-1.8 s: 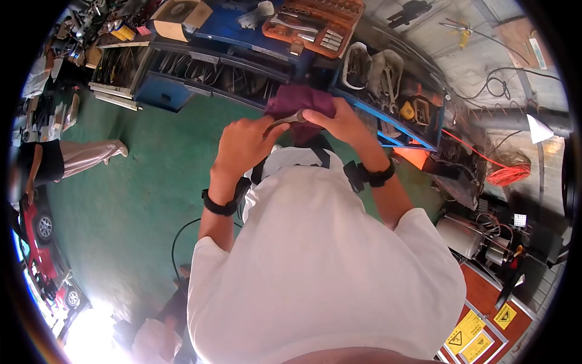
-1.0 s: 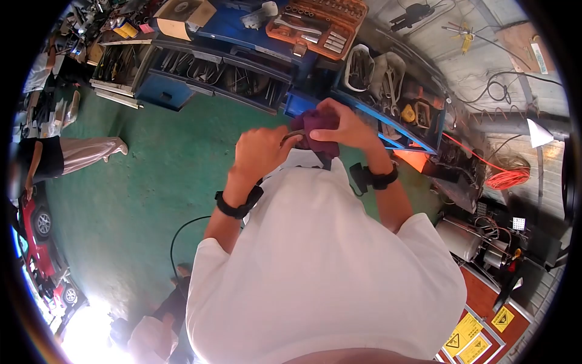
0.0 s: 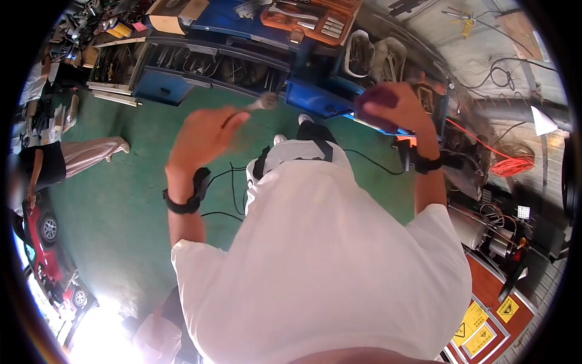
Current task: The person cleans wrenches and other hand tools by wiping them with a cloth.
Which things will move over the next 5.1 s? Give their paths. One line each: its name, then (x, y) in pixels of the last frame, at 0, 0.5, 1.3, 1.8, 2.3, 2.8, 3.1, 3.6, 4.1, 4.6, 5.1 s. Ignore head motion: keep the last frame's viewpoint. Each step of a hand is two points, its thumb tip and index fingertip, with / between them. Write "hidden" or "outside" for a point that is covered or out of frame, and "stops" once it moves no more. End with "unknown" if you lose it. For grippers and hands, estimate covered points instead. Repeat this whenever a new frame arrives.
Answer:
purple cloth: (376, 106) (315, 101) (320, 90) (357, 75) (343, 92) (342, 89) (349, 89) (386, 93) (404, 72) (408, 77) (409, 93)
long steel combination wrench: (238, 112) (286, 100) (304, 84) (326, 94) (323, 110) (315, 102) (310, 102) (348, 89) (360, 83) (370, 88) (378, 98)
left hand: (251, 120)/(236, 126) (290, 106)/(275, 111) (301, 98)/(293, 87) (298, 117)/(298, 104) (300, 132)/(297, 125) (291, 128)/(289, 122) (285, 129)/(284, 124) (338, 122)/(336, 120) (344, 103)/(344, 98) (353, 105)/(355, 103) (365, 109)/(365, 105)
right hand: (364, 120)/(364, 114) (306, 97)/(305, 77) (341, 65)/(313, 53) (368, 55)/(356, 42) (362, 79)/(350, 69) (351, 75)/(337, 63) (341, 88)/(330, 77) (379, 91)/(369, 85) (395, 66)/(383, 64) (402, 68)/(389, 62) (400, 89)/(392, 86)

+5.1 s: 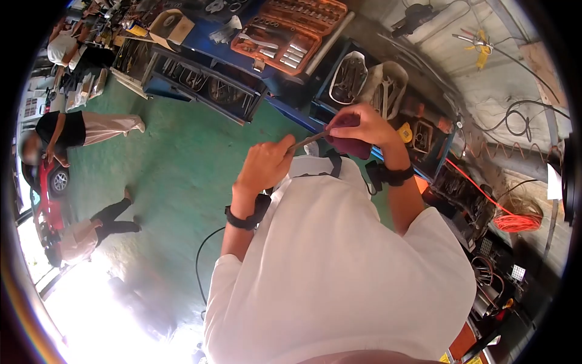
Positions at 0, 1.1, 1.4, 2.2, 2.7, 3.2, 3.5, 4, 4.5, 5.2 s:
purple cloth: (349, 137) (343, 121) (333, 120) (346, 130) (359, 129) (355, 134) (341, 132) (330, 125) (333, 132) (325, 126)
long steel combination wrench: (306, 141) (290, 140) (305, 141) (314, 143) (324, 138) (315, 127) (322, 128) (315, 124) (315, 121) (309, 111)
left hand: (287, 152)/(288, 148) (276, 162)/(276, 159) (290, 161)/(292, 157) (311, 154)/(303, 150) (317, 145)/(306, 148) (314, 140)/(304, 146) (323, 140)/(317, 144) (315, 127)/(314, 145) (316, 131)/(306, 139) (304, 124)/(306, 120)
right hand: (333, 133)/(332, 128) (351, 95)/(343, 93) (338, 89)/(318, 97) (332, 133)/(329, 122) (346, 132)/(342, 116) (347, 133)/(340, 119) (329, 131)/(321, 113) (316, 117)/(311, 103) (317, 117)/(316, 114) (313, 105)/(312, 104)

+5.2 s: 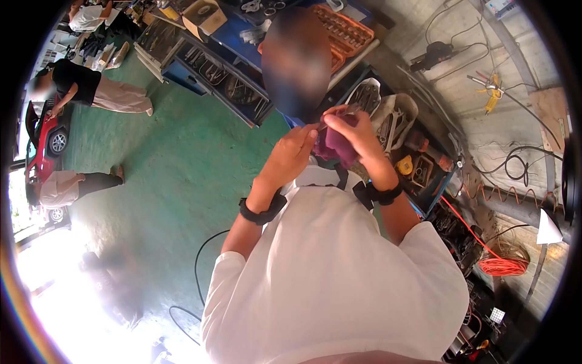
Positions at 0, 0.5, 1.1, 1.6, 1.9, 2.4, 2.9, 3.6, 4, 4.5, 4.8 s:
purple cloth: (336, 140) (334, 139) (335, 139) (338, 138) (346, 133) (352, 123) (343, 119) (344, 123) (343, 140) (343, 170) (335, 166)
long steel combination wrench: (324, 123) (325, 121) (334, 115) (336, 113) (344, 115) (320, 128) (322, 139) (326, 144) (326, 146) (321, 148) (326, 131)
left hand: (316, 134)/(318, 131) (314, 133)/(318, 116) (317, 135)/(319, 124) (321, 132)/(331, 114) (324, 137)/(331, 123) (325, 137)/(321, 121) (317, 154)/(322, 144) (317, 168)/(324, 160) (315, 168)/(317, 160) (318, 140)/(317, 132) (329, 140)/(326, 122)
right hand: (329, 118)/(328, 117) (324, 119)/(326, 117) (326, 115)/(330, 113) (333, 106)/(334, 106) (344, 103)/(344, 105) (316, 138)/(318, 131) (319, 140)/(321, 135) (328, 136)/(332, 132) (336, 137)/(343, 134) (327, 161)/(327, 153) (322, 156)/(323, 154)

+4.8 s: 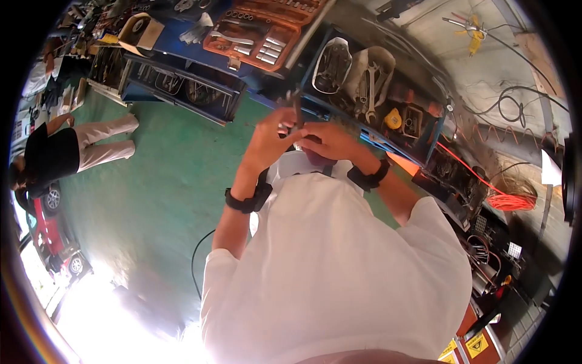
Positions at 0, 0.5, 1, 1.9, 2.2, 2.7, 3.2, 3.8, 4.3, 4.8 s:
purple cloth: (317, 152) (341, 112) (335, 97) (333, 106) (333, 113) (340, 111) (337, 100) stops
long steel combination wrench: (298, 118) (337, 81) (335, 67) (332, 80) hidden hidden hidden hidden hidden hidden
left hand: (303, 129)/(295, 109) (255, 127)/(252, 124) (224, 132)/(226, 131) (303, 107)/(304, 108) (321, 88)/(323, 85) (328, 77)/(326, 75) (333, 74)/(331, 68) (331, 74)/(334, 66) (329, 73)/(325, 64) (321, 79)/(315, 75)
right hand: (301, 146)/(302, 141) (327, 94)/(336, 95) (324, 81)/(334, 84) (330, 92)/(337, 92) (334, 97)/(337, 95) (337, 95)/(346, 92) (332, 84)/(345, 80) (327, 88)/(334, 89) (326, 89)/(328, 88) (325, 86)/(329, 88)

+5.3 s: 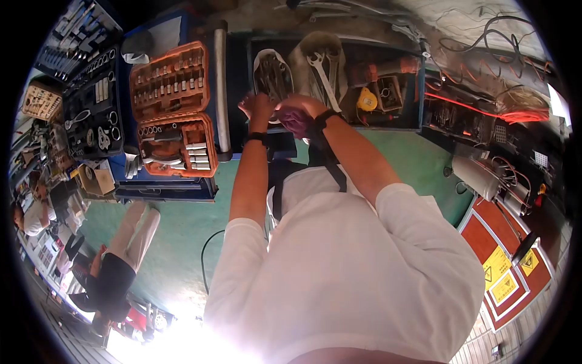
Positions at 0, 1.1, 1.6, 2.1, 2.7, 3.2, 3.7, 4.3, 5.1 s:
purple cloth: (294, 119) (295, 120) (299, 128) (307, 128) (315, 147) (311, 203) (302, 234) (305, 259) (293, 272)
short steel combination wrench: hidden hidden (279, 97) (284, 106) (303, 157) (300, 206) (296, 243) (303, 264) (280, 286)
left hand: (280, 102)/(271, 98) (273, 101)/(261, 97) (268, 101)/(263, 98) (261, 116)/(257, 115) (302, 164)/(305, 160) (304, 210)/(303, 204) (298, 249)/(294, 243) (263, 284)/(280, 265) (284, 294)/(270, 286)
right hand: (276, 109)/(285, 108) (280, 108)/(288, 106) (282, 114)/(289, 104) (287, 109)/(296, 109) (312, 135)/(309, 125) (300, 207)/(298, 178) (292, 241)/(295, 199) (301, 264)/(297, 235) (284, 276)/(282, 283)

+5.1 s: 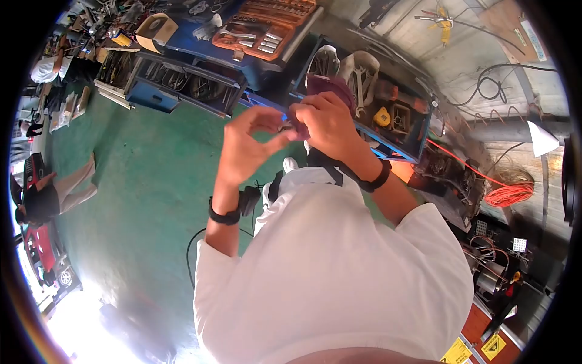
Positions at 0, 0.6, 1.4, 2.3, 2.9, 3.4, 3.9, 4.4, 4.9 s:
purple cloth: (327, 94) (320, 91) (317, 97) (268, 107) (316, 81) (335, 67) (281, 73) (273, 94) (273, 93)
short steel combination wrench: (293, 125) (291, 138) (285, 149) (261, 163) (294, 131) (264, 127) (255, 91) (262, 101) (267, 88)
left hand: (293, 132)/(282, 117) (303, 153)/(278, 159) (289, 157)/(281, 153) (272, 167)/(271, 176) (304, 136)/(306, 146) (286, 145)/(290, 144) (272, 109)/(285, 118) (285, 123)/(284, 121) (289, 115)/(247, 96)
right hand: (301, 124)/(301, 114) (298, 133)/(304, 135) (296, 134)/(295, 134) (272, 142)/(266, 142) (308, 118)/(298, 114) (326, 63)/(323, 54) (309, 23)/(253, 59) (252, 85)/(254, 85) (265, 88)/(257, 77)

